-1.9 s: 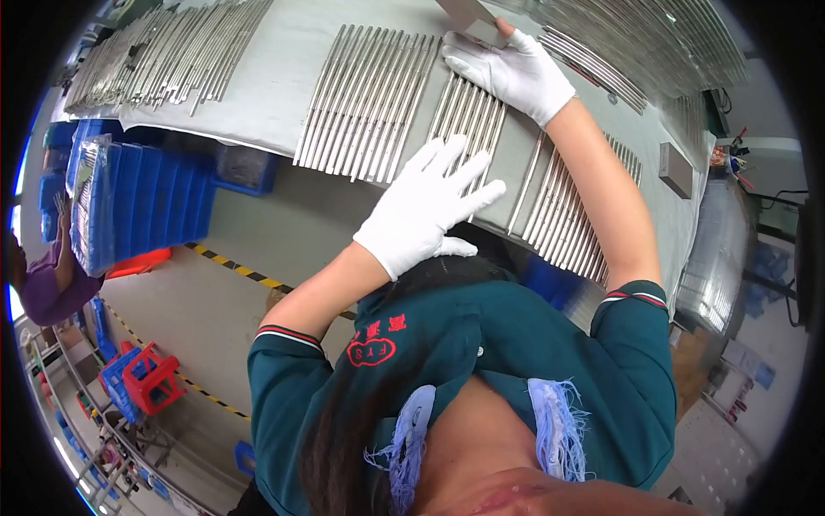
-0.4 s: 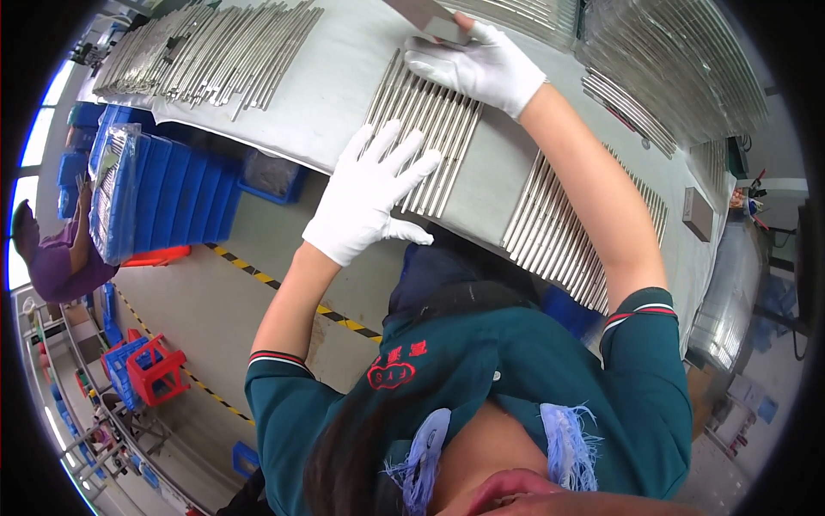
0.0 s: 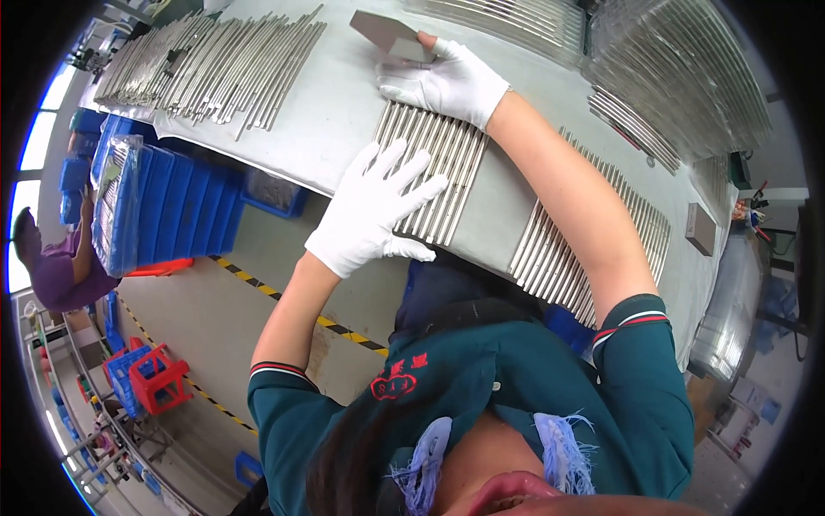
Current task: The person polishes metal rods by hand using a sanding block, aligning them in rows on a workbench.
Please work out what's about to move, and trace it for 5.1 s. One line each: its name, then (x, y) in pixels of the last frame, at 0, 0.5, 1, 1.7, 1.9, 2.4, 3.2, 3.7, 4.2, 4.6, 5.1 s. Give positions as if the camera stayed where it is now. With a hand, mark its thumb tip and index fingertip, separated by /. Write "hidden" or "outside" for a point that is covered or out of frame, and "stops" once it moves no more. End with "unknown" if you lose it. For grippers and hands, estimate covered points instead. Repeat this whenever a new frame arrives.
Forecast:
brown sanding block: (391, 36) (468, 49) (408, 31) (693, 125) (731, 221) (723, 225) (725, 228) (704, 220) (703, 219) (705, 223) (734, 236)
batch of steel rods: (429, 168) (456, 171) (429, 169) (498, 184) (491, 178) (494, 160) (498, 169) (493, 182) (497, 188) (511, 193) (493, 192)
left hand: (433, 262)/(440, 176) (464, 301)/(508, 250) (414, 263)/(435, 199) (438, 140)/(429, 78) (374, 81)/(417, 70) (376, 75)/(416, 67) (372, 88)/(417, 77) (383, 103)/(421, 90) (417, 111)/(441, 97) (523, 250)/(528, 172) (495, 216)/(480, 141)
right hand: (426, 32)/(384, 55) (509, 58)/(463, 73) (443, 34)/(405, 54) (707, 165)/(678, 134) (726, 250)/(720, 226) (709, 232)/(711, 228) (713, 235)/(730, 238) (724, 244)/(744, 254) (691, 226)/(712, 225) (691, 228)/(716, 226) (724, 245)/(736, 255)

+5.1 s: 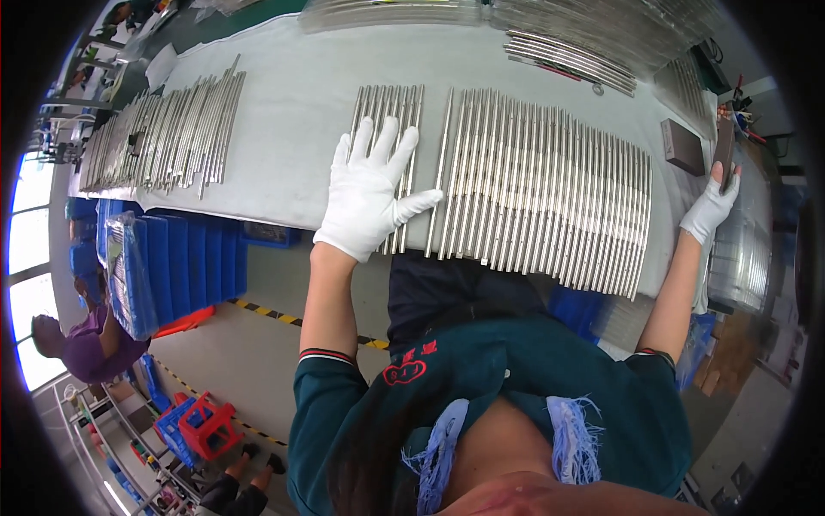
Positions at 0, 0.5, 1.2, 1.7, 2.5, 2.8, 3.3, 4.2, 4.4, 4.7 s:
brown sanding block: (724, 146) (722, 145) (715, 142) (712, 141) (698, 138) (690, 144) stops
batch of steel rods: (432, 174) (439, 173) (426, 172) (426, 170) (400, 162) (400, 162) (400, 162) (412, 164) (401, 160) (399, 161)
batch of steel rods: (586, 200) (586, 200) (586, 200) (586, 200) (587, 205) (581, 203) (590, 206) (553, 199) stops
left hand: (441, 197)/(407, 129) (441, 199)/(414, 132) (512, 237)/(506, 157) (502, 226)/(494, 151) (568, 274)/(588, 199) (563, 276)/(584, 209) (620, 310)/(655, 251) (510, 292)/(521, 217) (468, 268)/(451, 189) (464, 265)/(437, 184)
right hand: (717, 158)/(735, 166) (713, 155)/(734, 164) (707, 152)/(727, 155) (702, 149)/(725, 152) (675, 142)/(709, 137) (673, 145)/(709, 138) (694, 150)/(725, 152) (690, 147)/(721, 146) (683, 148)/(723, 140) (540, 237)/(535, 159)

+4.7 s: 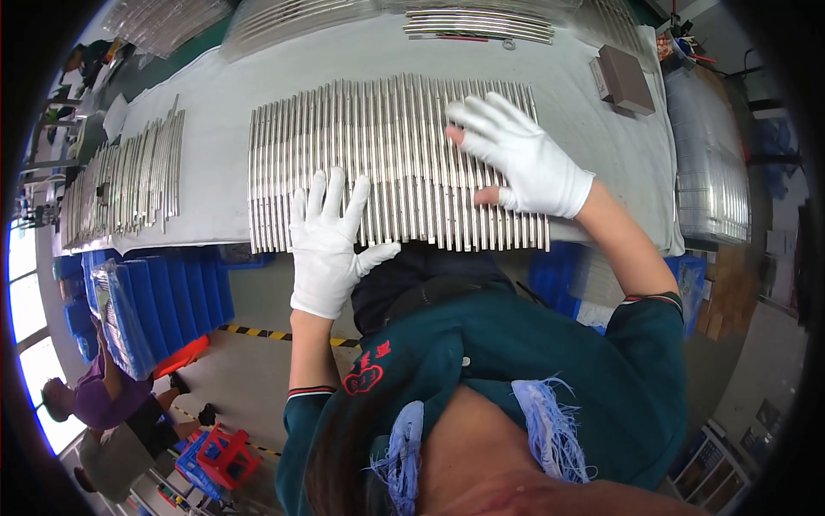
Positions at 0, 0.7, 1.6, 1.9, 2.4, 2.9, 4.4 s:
batch of steel rods: (325, 161) (328, 165) (336, 163) (341, 162) (378, 158) (366, 161) (354, 167)
batch of steel rods: (480, 164) (529, 162) (517, 157) (517, 157) (522, 158) (516, 158) (519, 164)
left hand: (402, 248)/(360, 175) (406, 246)/(364, 175) (309, 176)/(255, 145) (301, 151)/(261, 140) (345, 145)/(298, 127) (254, 138)/(262, 126) (388, 110)/(371, 67)
right hand: (472, 205)/(450, 128) (520, 219)/(496, 151) (475, 207)/(446, 140) (528, 159)/(518, 95) (526, 152)/(512, 98) (575, 98)/(573, 65) (621, 86)/(626, 67)

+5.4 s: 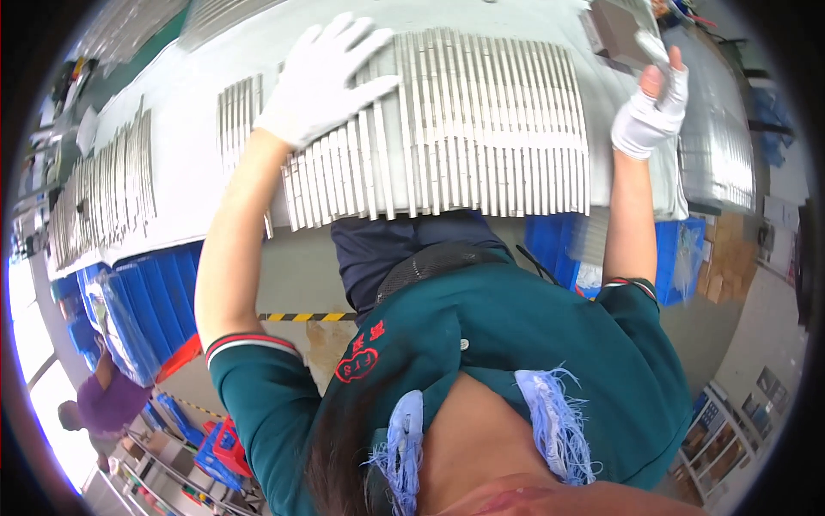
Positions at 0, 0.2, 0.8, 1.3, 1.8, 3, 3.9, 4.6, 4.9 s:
batch of steel rods: (329, 142) (310, 145) (332, 135) (309, 135) (309, 135) (296, 142) (301, 141) (349, 132) (346, 136)
batch of steel rods: (509, 125) (509, 125) (512, 132) (517, 131) (476, 125) (510, 122) (491, 124) (511, 120) (505, 123)
left hand: (384, 79)/(379, 30) (382, 74)/(377, 23) (473, 99)/(485, 51) (579, 188)/(599, 138) (505, 216)/(515, 140) (396, 220)/(352, 150) (266, 132)/(228, 123) (309, 113)/(277, 95) (326, 64)/(321, 42)
right hand: (652, 65)/(675, 54) (638, 64)/(662, 51) (646, 72)/(671, 56) (642, 77)/(665, 59) (570, 82)/(583, 32) (425, 185)/(373, 127) (517, 135)/(492, 69) (495, 135)/(473, 74) (399, 92)/(377, 49)

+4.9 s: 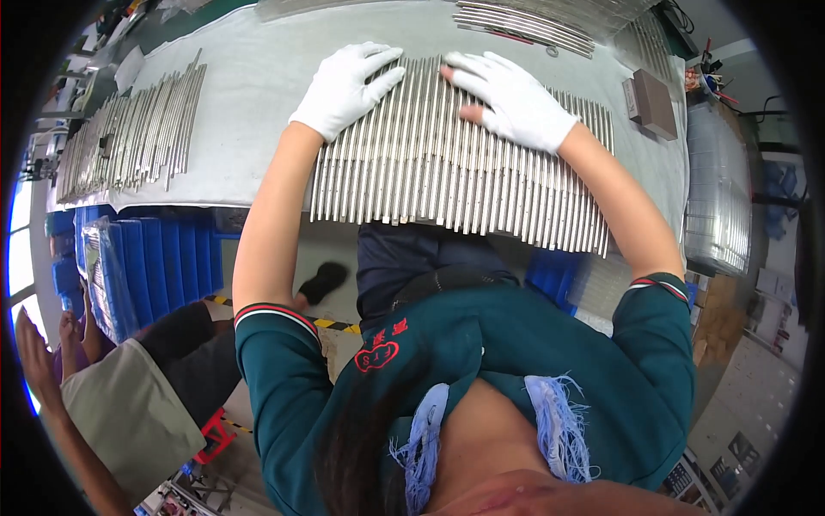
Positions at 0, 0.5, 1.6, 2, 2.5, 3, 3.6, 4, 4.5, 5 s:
batch of steel rods: (397, 144) (403, 141) (403, 146) (406, 145) (401, 167) (397, 177) (424, 166) (415, 33) (379, 69) (377, 121)
left hand: (395, 73)/(394, 51) (402, 73)/(394, 50) (350, 51)/(351, 35) (396, 70)/(398, 47) (392, 92)/(394, 66) (339, 181)/(358, 149) (468, 161)/(495, 145) outside (409, 30)/(376, 12) (414, 104)/(405, 49)
right hand: (457, 116)/(445, 72) (414, 87)/(436, 59) (480, 84)/(481, 55) (407, 78)/(419, 46) (408, 111)/(410, 61) (476, 213)/(451, 163) (473, 185)/(436, 112) (418, 36)/(413, 26) (368, 127)/(365, 118) (363, 172)/(397, 178)

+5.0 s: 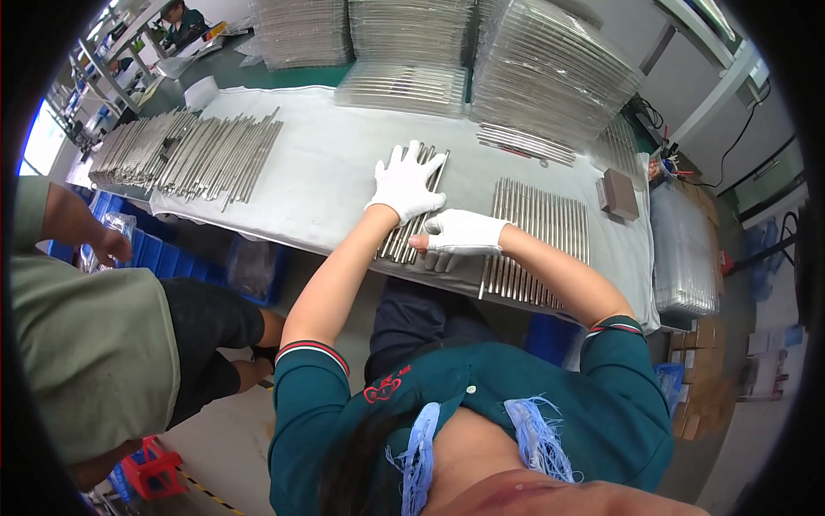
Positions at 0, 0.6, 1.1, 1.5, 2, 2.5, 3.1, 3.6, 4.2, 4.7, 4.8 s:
batch of steel rods: (538, 243) (539, 247) (536, 256) (537, 280) (538, 278) (569, 263) (565, 184) (529, 195) (520, 247) (508, 254) (505, 256)
left hand: (440, 201)/(438, 157) (519, 210)/(524, 178) (537, 207)/(533, 190) (512, 240)/(527, 224) (513, 299)/(539, 286) (571, 276)/(595, 263) (575, 166)/(560, 138) (546, 180)/(524, 147) (545, 238)/(543, 190) (536, 246)/(547, 227) (537, 245)/(544, 225)
right hand: (403, 239)/(423, 254) (540, 208)/(545, 187) (538, 207)/(541, 193) (560, 244)/(560, 210) (577, 302)/(570, 266) (571, 293)/(561, 220) (506, 205)/(510, 174) (491, 236)/(486, 219) (505, 261)/(495, 252) (519, 293)/(479, 315) (516, 307)/(483, 318)

